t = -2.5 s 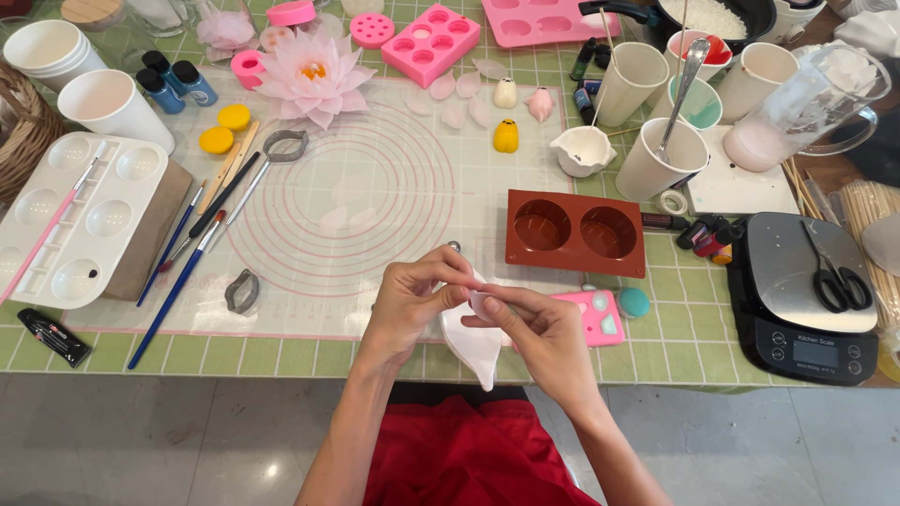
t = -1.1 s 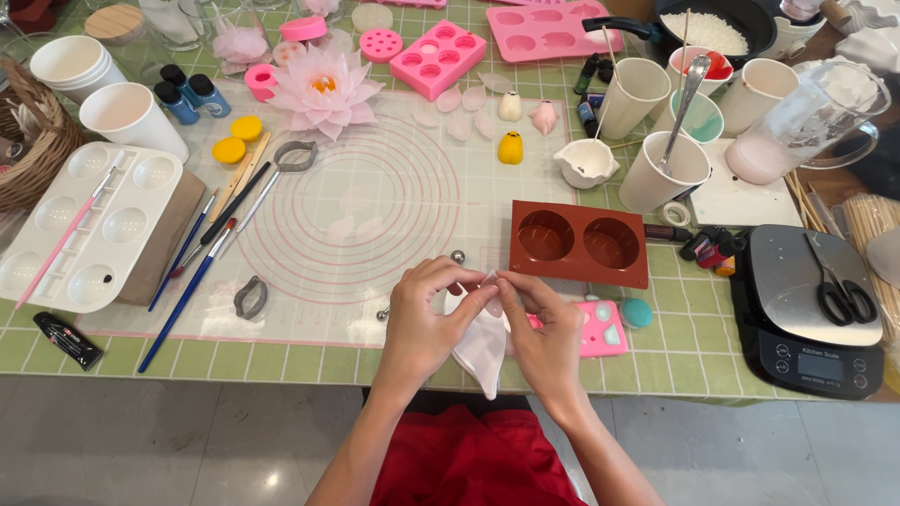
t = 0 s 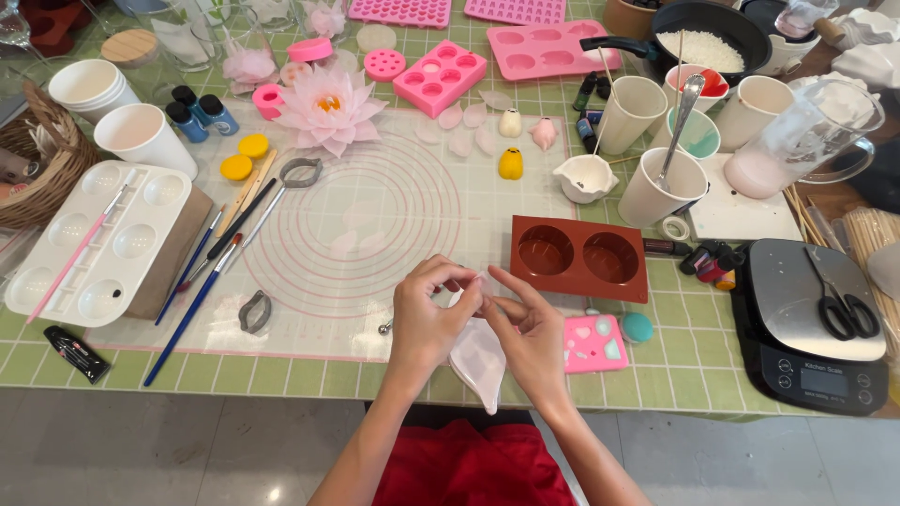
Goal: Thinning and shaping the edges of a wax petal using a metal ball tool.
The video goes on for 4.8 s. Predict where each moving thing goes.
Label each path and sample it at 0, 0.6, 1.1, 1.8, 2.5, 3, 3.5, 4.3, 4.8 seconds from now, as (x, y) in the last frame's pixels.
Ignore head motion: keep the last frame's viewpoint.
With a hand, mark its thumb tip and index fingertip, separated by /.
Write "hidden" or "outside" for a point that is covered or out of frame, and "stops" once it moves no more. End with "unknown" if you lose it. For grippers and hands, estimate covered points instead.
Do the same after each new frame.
pale pink wax petal: (481, 282) (483, 267) (430, 176) (421, 138) (424, 155) stops
pale pink wax petal: (345, 243) (345, 243) (345, 243) (345, 243) (345, 243) (345, 243) (344, 240) (423, 376) (479, 377)
white leaf-shaped silicone veiner mold: (478, 357) (478, 357) (478, 357) (478, 357) (478, 357) (478, 357) (478, 357) (473, 333) (484, 327)
left hand: (478, 285)/(474, 282) (479, 263)/(481, 255) (428, 165)/(427, 169) (411, 125)/(405, 120) (330, 233)/(344, 228) (330, 237)/(347, 229) (344, 238)/(346, 232) (409, 358)/(415, 349) (475, 360)/(476, 357)
right hand: (484, 306)/(492, 269) (485, 286)/(493, 252) (492, 285)/(494, 256) (489, 343)/(487, 321) (490, 419)/(479, 369) (489, 421)/(479, 371) (498, 420)/(483, 380) (497, 401)/(485, 373) (526, 306)/(518, 310)

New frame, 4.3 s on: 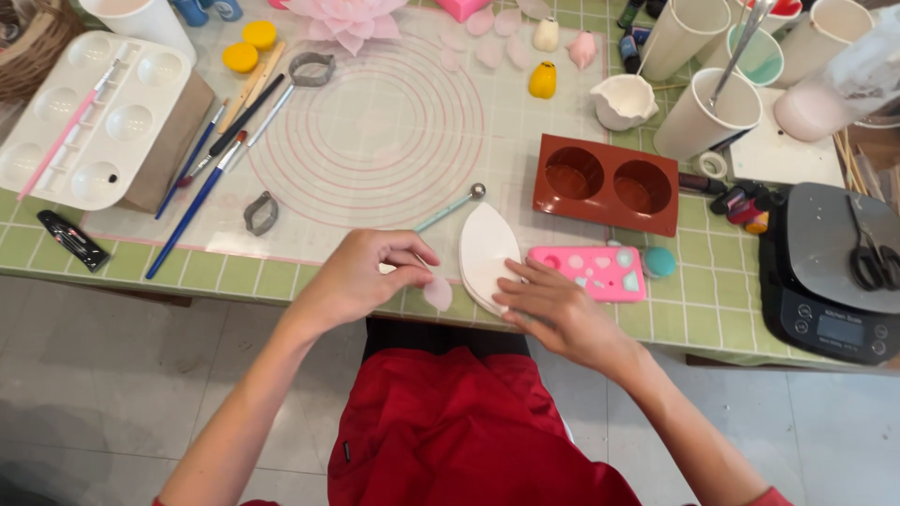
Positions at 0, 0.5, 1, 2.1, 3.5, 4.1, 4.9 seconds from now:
pale pink wax petal: (437, 292) (493, 300) (490, 287) hidden hidden hidden hidden
left hand: (423, 274)/(430, 265) (489, 283)/(491, 282) (491, 274)/(495, 265) (450, 294)/(481, 276) (501, 308)/(508, 302) (490, 295)/(500, 288) (517, 312)/(511, 269)
right hand: (509, 326)/(499, 297) (551, 231)/(541, 235) (553, 236)/(544, 240) (518, 321)/(514, 306) (526, 308)/(520, 295) (531, 302)/(517, 285) (536, 288)/(520, 277)

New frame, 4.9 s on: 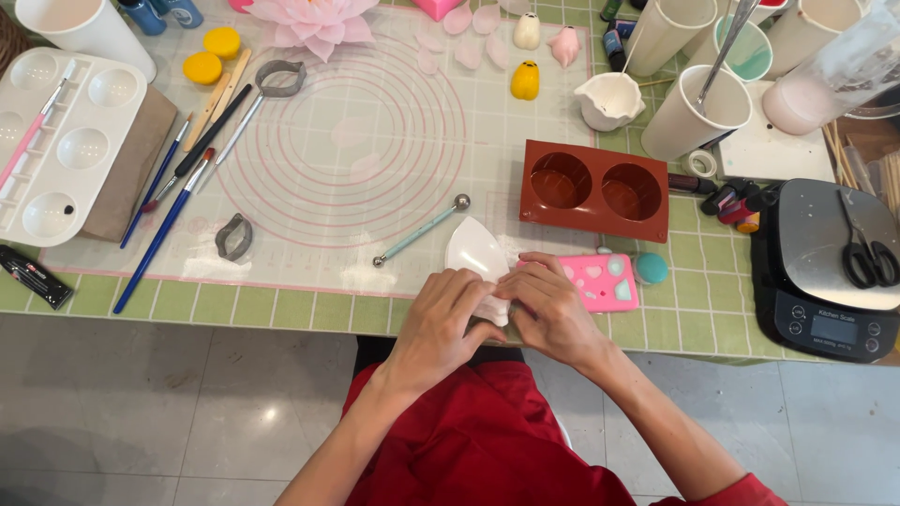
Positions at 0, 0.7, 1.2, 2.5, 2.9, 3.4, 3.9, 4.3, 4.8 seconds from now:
left hand: (502, 335)/(493, 292) (476, 308)/(478, 309) (480, 312)/(476, 301) (455, 294)/(464, 289) (462, 298)/(472, 274) (455, 293)/(469, 281) (477, 299)/(474, 282) (470, 289)/(469, 284) (494, 299)/(482, 293)
right hand: (520, 305)/(504, 295) (511, 310)/(501, 299) (517, 302)/(501, 295) (509, 305)/(491, 280) (521, 286)/(493, 275) (509, 294)/(493, 276) (517, 283)/(497, 276) (513, 299)/(500, 277) (506, 303)/(499, 287)

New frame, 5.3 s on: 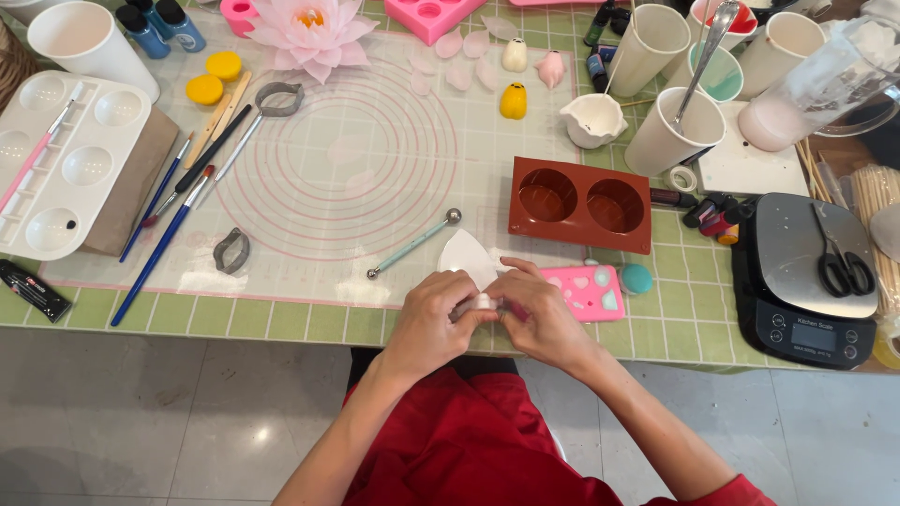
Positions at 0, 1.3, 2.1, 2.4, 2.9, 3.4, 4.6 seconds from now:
pale pink wax petal: hidden (471, 286) (550, 320) (537, 319) (538, 303) (539, 290) (543, 290)
metal ball tool with teal handle: (413, 245) (413, 245) (413, 245) (413, 245) (413, 245) (420, 244) (504, 297)
left hand: (491, 317)/(468, 309) (479, 259)/(469, 277) (502, 315)/(507, 288) (516, 325)/(522, 308) (494, 308)/(506, 289) (421, 258)/(414, 246) (494, 310)/(490, 307)
right hand: (506, 317)/(491, 304) (488, 286)/(471, 315) (563, 340)/(543, 350) (573, 325)/(535, 357) (557, 240)/(470, 237) (598, 232)/(491, 217) (615, 228)/(491, 218)

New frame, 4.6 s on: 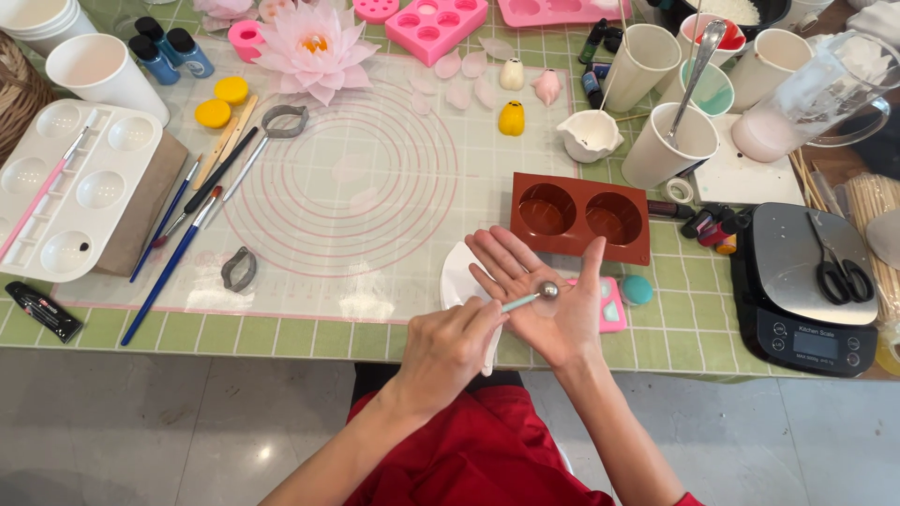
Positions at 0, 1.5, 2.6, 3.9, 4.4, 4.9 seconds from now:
pale pink wax petal: (544, 299) (552, 296) (568, 289) (560, 290) (565, 289) (541, 297)
metal ball tool with teal handle: (506, 306) (508, 300) (533, 324) (535, 311) (443, 247) (436, 258)
left hand: (497, 320)/(493, 316) (498, 312)/(493, 310) (495, 339)/(511, 323) (510, 319)/(503, 321) (439, 252)/(434, 255) (506, 266)/(505, 246)
right hand: (613, 237)/(492, 230) (633, 240)/(521, 217) (644, 219)/(540, 191) (626, 230)/(505, 213) (636, 229)/(530, 200) (614, 233)/(507, 212)

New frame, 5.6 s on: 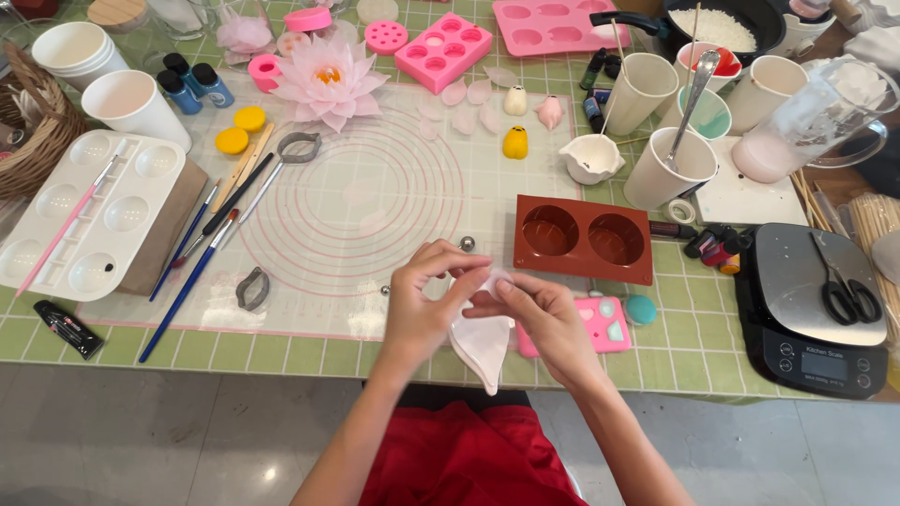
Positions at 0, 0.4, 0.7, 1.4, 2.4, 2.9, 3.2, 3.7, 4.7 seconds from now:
pale pink wax petal: (496, 281) (485, 296) (485, 299) (479, 299) (486, 287) (479, 281) (482, 278) (482, 269) (394, 119)
left hand: (483, 274)/(480, 264) (476, 307)/(485, 284) (475, 305)/(480, 292) (470, 300)/(473, 292) (474, 290)/(477, 260) (477, 279)/(476, 258) (476, 282)/(475, 249) (477, 260)/(478, 248) (384, 112)/(383, 101)
right hand: (503, 286)/(478, 280) (494, 301)/(472, 312) (490, 305)/(471, 311) (490, 302)/(470, 310) (499, 287)/(483, 283) (492, 289)/(482, 283) (500, 280)/(485, 278) (496, 262)/(484, 261) (509, 283)/(496, 270)

